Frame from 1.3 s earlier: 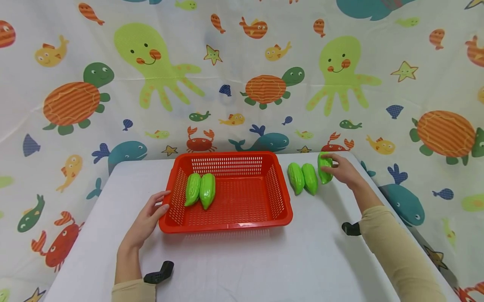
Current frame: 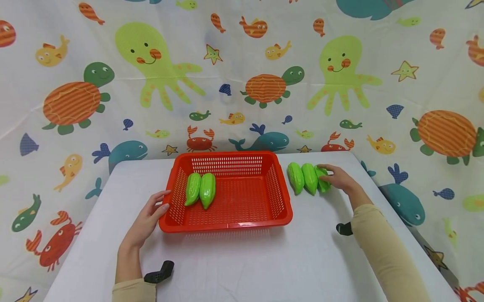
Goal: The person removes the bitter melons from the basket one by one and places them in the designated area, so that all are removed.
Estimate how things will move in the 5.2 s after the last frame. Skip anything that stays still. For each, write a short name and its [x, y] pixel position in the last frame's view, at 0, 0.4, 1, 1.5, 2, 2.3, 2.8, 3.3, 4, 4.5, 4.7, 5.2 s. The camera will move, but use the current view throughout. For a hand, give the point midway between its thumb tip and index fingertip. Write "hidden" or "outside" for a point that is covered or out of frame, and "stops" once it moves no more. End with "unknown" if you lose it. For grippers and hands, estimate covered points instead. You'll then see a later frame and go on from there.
right hand: [315, 172] [317, 171] [320, 154] [301, 141] [271, 142] [254, 139] [226, 144] [214, 149] [207, 160] [204, 167] [204, 170] [201, 176]

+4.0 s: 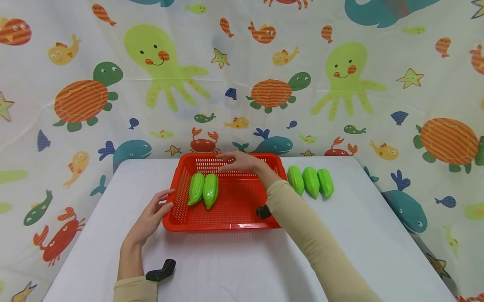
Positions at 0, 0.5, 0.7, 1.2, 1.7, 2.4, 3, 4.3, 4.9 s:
green toy bitter melon: [211, 190] [211, 190] [211, 190] [211, 190] [210, 192] [210, 194] [219, 191] [222, 179] [224, 170]
right hand: [213, 164] [210, 171] [210, 173] [207, 179] [205, 185] [203, 189] [206, 189] [210, 176] [211, 168]

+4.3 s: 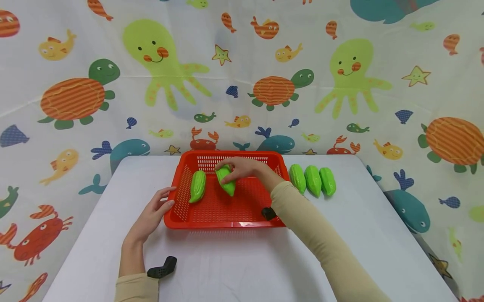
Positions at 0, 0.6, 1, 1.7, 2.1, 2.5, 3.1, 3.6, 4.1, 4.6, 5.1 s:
green toy bitter melon: [225, 180] [228, 171] [237, 167] [267, 170] [285, 186] [297, 193] [312, 205] [318, 212] [317, 216] [314, 216] [312, 214]
right hand: [214, 178] [216, 169] [225, 163] [256, 166] [275, 180] [288, 186] [304, 196] [308, 204] [307, 207] stops

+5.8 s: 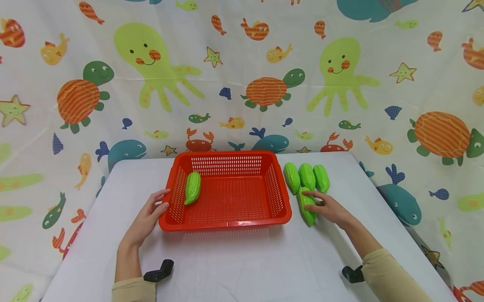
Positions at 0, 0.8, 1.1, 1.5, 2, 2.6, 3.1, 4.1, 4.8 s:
right hand: [300, 201] [307, 191] [303, 178] [291, 163] [256, 144] [208, 146] [184, 155] [186, 172] [191, 180]

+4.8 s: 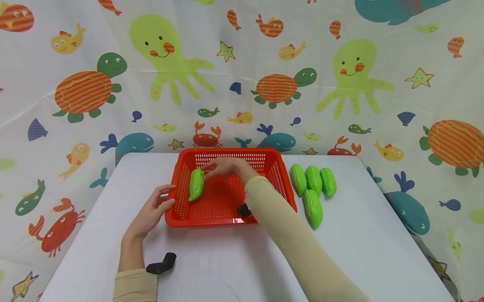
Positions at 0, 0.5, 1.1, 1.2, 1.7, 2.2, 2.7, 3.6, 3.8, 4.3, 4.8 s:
green toy bitter melon: [197, 185] [197, 185] [196, 184] [196, 184] [195, 185] [195, 184] [196, 184] [208, 183] [210, 179] [222, 165] [247, 155]
right hand: [198, 176] [197, 181] [196, 183] [196, 183] [192, 181] [191, 182] [189, 183] [196, 182] [199, 180] [211, 167] [237, 155]

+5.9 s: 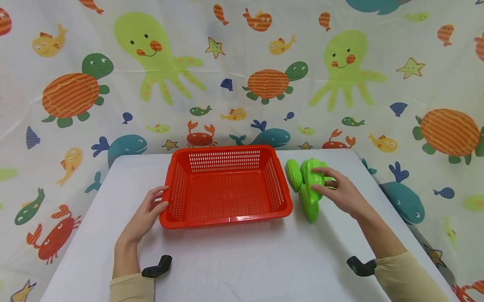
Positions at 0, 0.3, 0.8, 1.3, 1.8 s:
green toy bitter melon: [314, 180] [321, 193] [332, 204] [327, 207] [327, 207]
right hand: [307, 179] [316, 191] [328, 202] [323, 205] [322, 204]

